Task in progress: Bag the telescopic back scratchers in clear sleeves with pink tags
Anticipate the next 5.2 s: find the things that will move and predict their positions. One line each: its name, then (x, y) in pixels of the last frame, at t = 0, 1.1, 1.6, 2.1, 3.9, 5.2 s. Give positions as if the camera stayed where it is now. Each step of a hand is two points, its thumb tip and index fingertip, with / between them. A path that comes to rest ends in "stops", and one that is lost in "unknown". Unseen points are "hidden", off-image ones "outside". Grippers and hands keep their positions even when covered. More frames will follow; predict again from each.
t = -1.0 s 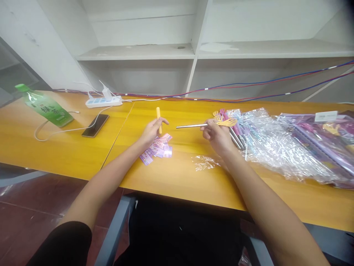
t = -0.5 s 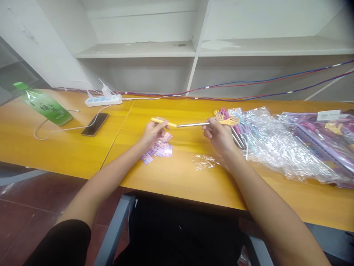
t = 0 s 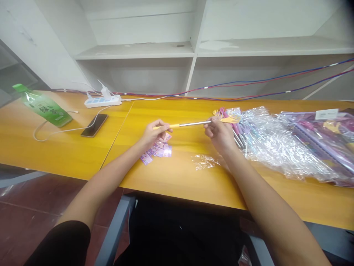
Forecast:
telescopic back scratcher with yellow claw: (202, 123) (195, 129) (189, 126) (185, 129) (210, 152) (185, 171)
left hand: (171, 126)/(165, 129) (177, 135)/(175, 135) (174, 132)/(172, 131) (164, 125)/(167, 129) (131, 141)/(125, 145) (166, 168)/(168, 171)
right hand: (212, 116)/(210, 121) (203, 124)/(196, 129) (210, 118)/(205, 119) unknown

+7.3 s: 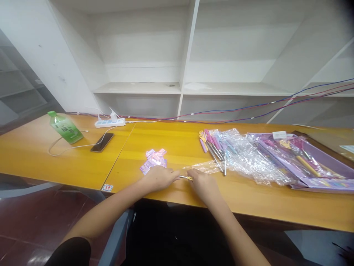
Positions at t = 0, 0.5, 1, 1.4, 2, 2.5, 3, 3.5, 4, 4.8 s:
telescopic back scratcher with yellow claw: (183, 177) (208, 186) (207, 176) (189, 146) (164, 141) (180, 154) (221, 136) (219, 138) (215, 138) (207, 141)
clear plastic sleeve: (203, 168) (203, 168) (203, 168) (203, 168) (203, 168) (203, 168) (203, 168) (203, 168) (196, 167) (181, 145)
left hand: (177, 180)/(172, 177) (133, 170)/(130, 172) (138, 161)/(135, 164) (169, 147)/(170, 149) (161, 145)/(162, 147) (175, 160)/(179, 155) (182, 171)/(188, 168) (186, 180)/(184, 178) (190, 182)/(193, 170) (172, 149)/(173, 146)

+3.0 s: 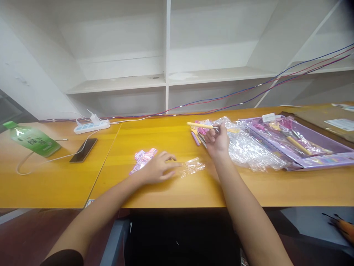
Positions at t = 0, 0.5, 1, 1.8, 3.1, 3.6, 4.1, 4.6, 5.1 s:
telescopic back scratcher with yellow claw: (212, 128) (210, 130) (206, 131) (198, 135) (183, 144) (193, 141) (194, 136) (175, 148) (176, 148)
yellow handle grip: (197, 125) (194, 131) (191, 127) (192, 120) (181, 135) hidden hidden hidden hidden
clear plastic sleeve: (187, 168) (187, 168) (188, 168) (165, 147) (160, 143) (150, 146) (147, 145) stops
left hand: (175, 172)/(181, 167) (181, 181)/(179, 178) (185, 181)/(187, 167) (162, 149)/(163, 145) (178, 167)/(175, 162) (162, 149)/(157, 147) (157, 147)/(155, 145) (159, 147)/(157, 143) (158, 144)/(158, 143)
right hand: (225, 118)/(215, 127) (209, 121)/(212, 133) (207, 123)/(207, 129) (186, 137)/(193, 139) (173, 147)/(180, 145) (186, 139)/(183, 134) (188, 140)/(185, 148) (173, 148)/(180, 157) (173, 149)/(181, 157)

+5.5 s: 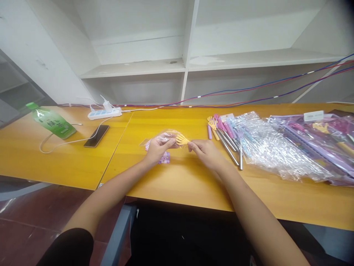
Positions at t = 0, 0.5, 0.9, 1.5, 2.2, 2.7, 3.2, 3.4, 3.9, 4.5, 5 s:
telescopic back scratcher with yellow claw: (189, 143) (187, 147) (182, 148) (172, 133) (159, 141) (154, 138) (152, 138) (150, 139) (149, 134) (169, 129) (174, 133)
yellow handle grip: hidden hidden hidden (186, 138) (177, 143) (171, 144) (167, 147) (167, 147) (160, 140) (175, 141) (179, 145)
clear plastic sleeve: (160, 139) (160, 141) (158, 145) (150, 131) (145, 139) (149, 136) (149, 136) (146, 137) (149, 135) (167, 128) (169, 126)
left hand: (176, 140)/(176, 137) (184, 151)/(178, 138) (185, 153)/(183, 146) (167, 132)/(163, 130) (183, 149)/(180, 141) (183, 151)/(181, 144) (186, 160)/(186, 153) (183, 154)/(186, 155) (172, 142)/(178, 142) (180, 144)/(181, 148) (187, 160)/(185, 154)
right hand: (188, 143)/(191, 153) (184, 146)/(185, 155) (180, 149)/(182, 155) (192, 141)/(188, 141) (183, 147)/(189, 141) (183, 147)/(184, 146) (180, 153)/(181, 153) (179, 154)/(180, 155) (183, 153)/(176, 143) (180, 152)/(183, 153) (179, 153)/(185, 148)

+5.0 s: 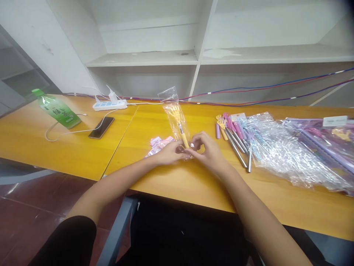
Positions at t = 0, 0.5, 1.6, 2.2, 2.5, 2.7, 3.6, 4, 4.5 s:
telescopic back scratcher with yellow claw: (181, 129) (176, 130) (192, 153) (186, 172) (186, 173) (186, 173) (180, 175) stops
yellow handle grip: (185, 141) (185, 142) (193, 173) (187, 192) (189, 195) (189, 195) (179, 195) stops
clear plastic sleeve: (177, 121) (172, 124) (191, 153) (185, 173) (185, 174) (186, 174) (178, 173) stops
pink paper tag: hidden hidden hidden hidden hidden hidden hidden (180, 148) (198, 138)
left hand: (193, 158)/(191, 151) (193, 154)/(191, 151) (191, 150)/(187, 142) (180, 136)/(183, 135) (178, 133)/(176, 132) (176, 135)/(179, 139) (181, 140)/(184, 125) (178, 139)/(184, 128) (178, 136)/(183, 130)
right hand: (186, 149)/(192, 145) (186, 150)/(187, 144) (190, 144)/(194, 128) (182, 162)/(180, 140) (182, 165)/(177, 142) (182, 166)/(177, 144) (173, 157)/(168, 145) (178, 151)/(173, 144) (201, 137)/(197, 130)

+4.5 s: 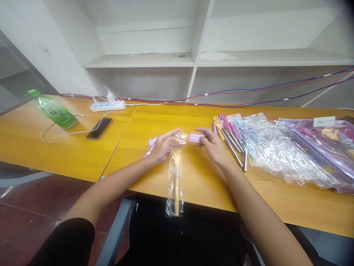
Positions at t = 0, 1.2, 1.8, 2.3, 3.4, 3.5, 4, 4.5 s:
telescopic back scratcher with yellow claw: (177, 176) (177, 180) (177, 183) (176, 183) (179, 171) (179, 172) (179, 178) (180, 174)
yellow handle grip: (177, 197) (177, 202) (177, 206) (176, 206) (176, 191) (176, 193) (177, 199) (179, 194)
clear plastic sleeve: (176, 175) (176, 180) (176, 183) (175, 184) (177, 172) (177, 173) (177, 178) (179, 174)
pink paper tag: (196, 138) (185, 138) (181, 144) (178, 149) (184, 140) (184, 140) (183, 143) (183, 140)
left hand: (176, 137)/(181, 131) (180, 138)/(179, 129) (178, 139)/(177, 137) (181, 139)/(178, 136) (185, 142)/(187, 136) (185, 142)/(187, 139) (184, 143)/(174, 146) (178, 144)/(173, 143)
right hand: (198, 137)/(195, 131) (188, 141)/(189, 136) (186, 146)/(182, 142) (183, 151)/(179, 149) (192, 142)/(187, 144) (192, 143)/(188, 146) (185, 145)/(195, 146) (189, 143)/(193, 142)

